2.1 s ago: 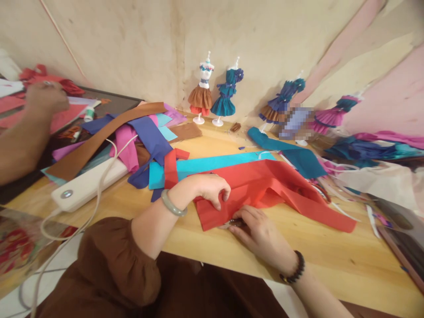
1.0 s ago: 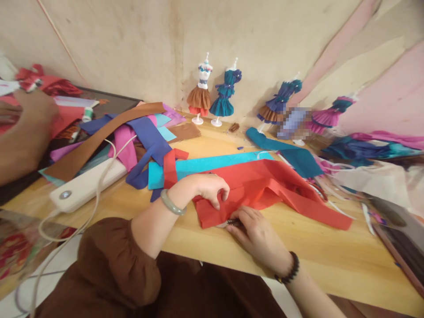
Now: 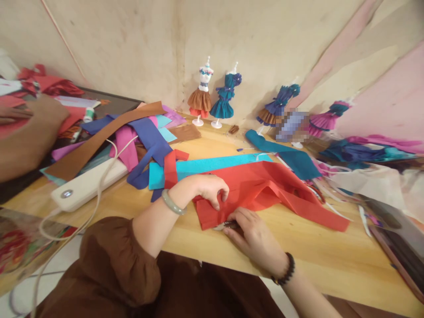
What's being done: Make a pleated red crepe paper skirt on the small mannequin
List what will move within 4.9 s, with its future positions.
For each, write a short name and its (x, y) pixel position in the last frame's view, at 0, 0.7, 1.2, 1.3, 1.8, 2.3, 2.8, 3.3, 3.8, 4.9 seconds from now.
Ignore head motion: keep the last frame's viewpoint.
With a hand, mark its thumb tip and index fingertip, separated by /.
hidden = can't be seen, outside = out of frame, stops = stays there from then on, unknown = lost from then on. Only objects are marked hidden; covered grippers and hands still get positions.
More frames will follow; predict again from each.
wide red crepe paper sheet: (244, 182) (244, 182) (244, 182) (244, 182) (243, 182) (243, 181) (244, 179) (235, 179) (239, 176) (203, 133)
long red crepe paper strip: (273, 192) (273, 192) (273, 192) (273, 192) (273, 192) (273, 192) (273, 192) (273, 192) (267, 196) (212, 193)
small metal snips: (228, 225) (222, 225) (220, 226) (219, 226) (217, 228) (214, 231) (315, 231) (351, 220) hidden hidden
left hand: (218, 210)/(222, 204) (217, 209)/(223, 204) (217, 209)/(223, 204) (216, 208)/(223, 204) (216, 209)/(223, 204) (217, 208)/(223, 203) (228, 200)/(219, 191) (215, 174)/(215, 167) (208, 166)/(214, 164) (194, 144)/(196, 137)
right hand: (225, 226)/(228, 226) (220, 228)/(223, 225) (218, 229)/(220, 226) (217, 228)/(220, 226) (214, 230)/(218, 228) (212, 233)/(216, 232) (314, 235)/(304, 227) (347, 215)/(343, 215) (274, 169)/(267, 163) (224, 126)/(223, 126)

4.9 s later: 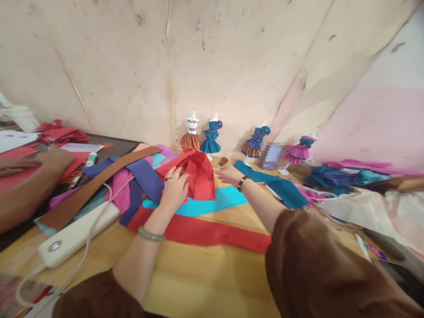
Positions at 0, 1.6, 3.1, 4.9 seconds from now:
wide red crepe paper sheet: (193, 172) (200, 176) (191, 216) (183, 263)
long red crepe paper strip: (205, 232) (249, 233) (239, 231) (239, 231)
left hand: (186, 183)/(188, 176) (215, 219)/(214, 221) (221, 268)/(227, 252) unknown
right hand: (213, 165)/(212, 164) (279, 225)/(274, 223) (195, 191)/(200, 192) (230, 192)/(228, 190)

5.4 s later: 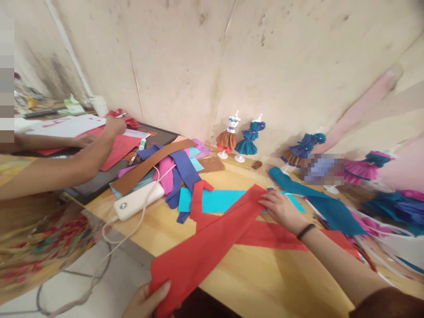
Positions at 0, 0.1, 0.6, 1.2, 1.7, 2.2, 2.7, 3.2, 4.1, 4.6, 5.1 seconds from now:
wide red crepe paper sheet: (209, 242) (206, 241) (148, 183) (161, 172) stops
long red crepe paper strip: (272, 236) (272, 236) (272, 236) (272, 236) (275, 232) (271, 232) (267, 229) (285, 244) (287, 253) stops
small red paper scrap: (197, 198) (197, 198) (197, 198) (197, 198) (221, 204) (204, 149) (190, 149) stops
small white mannequin with brown and red skirt: (229, 135) (229, 135) (229, 135) (229, 135) (229, 135) (229, 135) (229, 135) (229, 135) (228, 133) (237, 127) (287, 181)
right hand: (267, 204)/(258, 202) (263, 195)/(256, 194) (213, 123)/(206, 117) (254, 205)/(246, 194) (301, 257)/(288, 244) (292, 249)/(279, 239) (287, 227)/(278, 225) (315, 242)/(308, 247) (238, 115)/(240, 110) (249, 102)/(252, 108) (302, 140)/(314, 149)

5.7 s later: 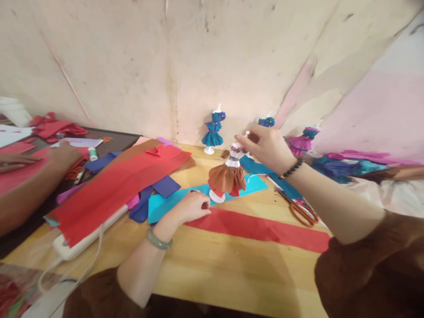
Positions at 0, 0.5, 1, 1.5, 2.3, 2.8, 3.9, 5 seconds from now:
small white mannequin with brown and red skirt: (231, 168) (228, 170) (229, 162) (220, 163) (225, 163) (223, 163) (219, 162) (221, 166)
left hand: (210, 211)/(207, 212) (221, 203)/(216, 207) (214, 190)/(217, 188) (211, 189)/(209, 185) (207, 187)/(206, 184) (205, 186)/(205, 183) (204, 182)/(201, 174) (199, 183)/(192, 171)
right hand: (237, 137)/(249, 145) (231, 137)/(246, 146) (235, 125)/(250, 136) (229, 127)/(242, 138) (243, 129)/(253, 142) (237, 131)/(247, 142) (234, 131)/(245, 143) (227, 133)/(235, 142)

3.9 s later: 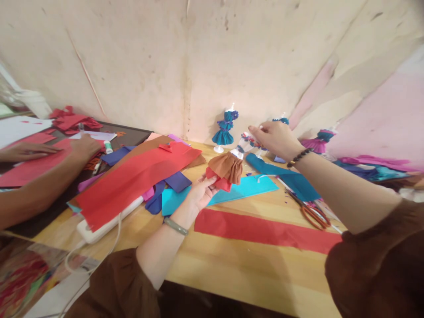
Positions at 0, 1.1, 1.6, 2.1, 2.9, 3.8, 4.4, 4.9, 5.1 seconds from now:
small white mannequin with brown and red skirt: (233, 159) (235, 163) (236, 164) (236, 164) (214, 152) (222, 159) stops
left hand: (217, 178)/(214, 170) (210, 179)/(204, 168) (210, 171)/(207, 163) (242, 159)/(239, 147) (214, 138)/(206, 130) (228, 138)/(223, 134) stops
right hand: (250, 129)/(261, 141) (243, 131)/(251, 141) (242, 133)/(250, 138) (243, 130)/(242, 138) (228, 176)/(229, 181) (226, 182)/(222, 182) (225, 182)/(223, 180) (226, 185)/(227, 187) (223, 183)/(223, 190)

